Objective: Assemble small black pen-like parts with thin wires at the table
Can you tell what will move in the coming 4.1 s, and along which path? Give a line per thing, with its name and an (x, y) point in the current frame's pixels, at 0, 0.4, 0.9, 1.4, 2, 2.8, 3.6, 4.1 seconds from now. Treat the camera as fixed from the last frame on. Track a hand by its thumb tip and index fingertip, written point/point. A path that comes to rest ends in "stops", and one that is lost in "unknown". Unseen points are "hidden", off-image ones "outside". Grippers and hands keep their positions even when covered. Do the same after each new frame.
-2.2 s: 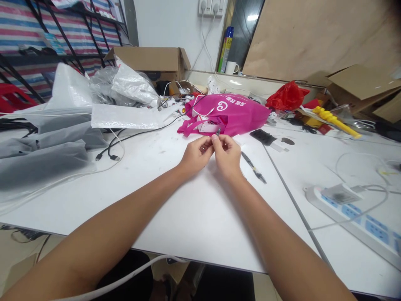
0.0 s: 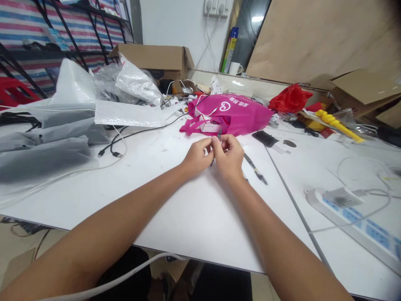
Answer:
black pen with gray grip: (217, 144) (220, 142) (219, 142) (221, 141) (216, 140) (221, 142) stops
left hand: (215, 148)/(216, 152) (216, 147)/(214, 152) (214, 145)/(215, 151) (215, 147)/(215, 150) (213, 151)/(216, 142) (210, 145)/(214, 143) (212, 147)/(216, 144) (205, 142)/(210, 136)
right hand: (215, 138)/(218, 145) (216, 137)/(220, 146) (215, 138)/(218, 143) (217, 138)/(218, 142) (213, 141)/(212, 141) (218, 138)/(219, 139) (223, 141)/(221, 141) (219, 140)/(220, 137)

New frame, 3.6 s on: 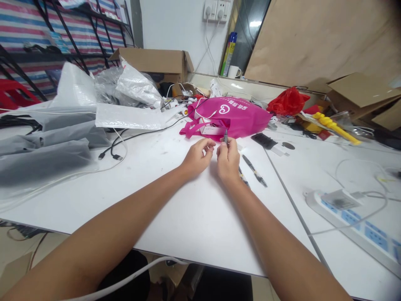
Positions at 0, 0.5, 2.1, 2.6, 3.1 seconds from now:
black pen with gray grip: (225, 141) (223, 142) (204, 144) (204, 144) (201, 145)
left hand: (212, 149)/(216, 147) (206, 145)/(210, 139) (206, 135)/(208, 141) (200, 134)/(205, 136) (199, 139)/(202, 140)
right hand: (223, 144)/(221, 143) (219, 142)/(220, 140) (205, 146)/(202, 156) unknown

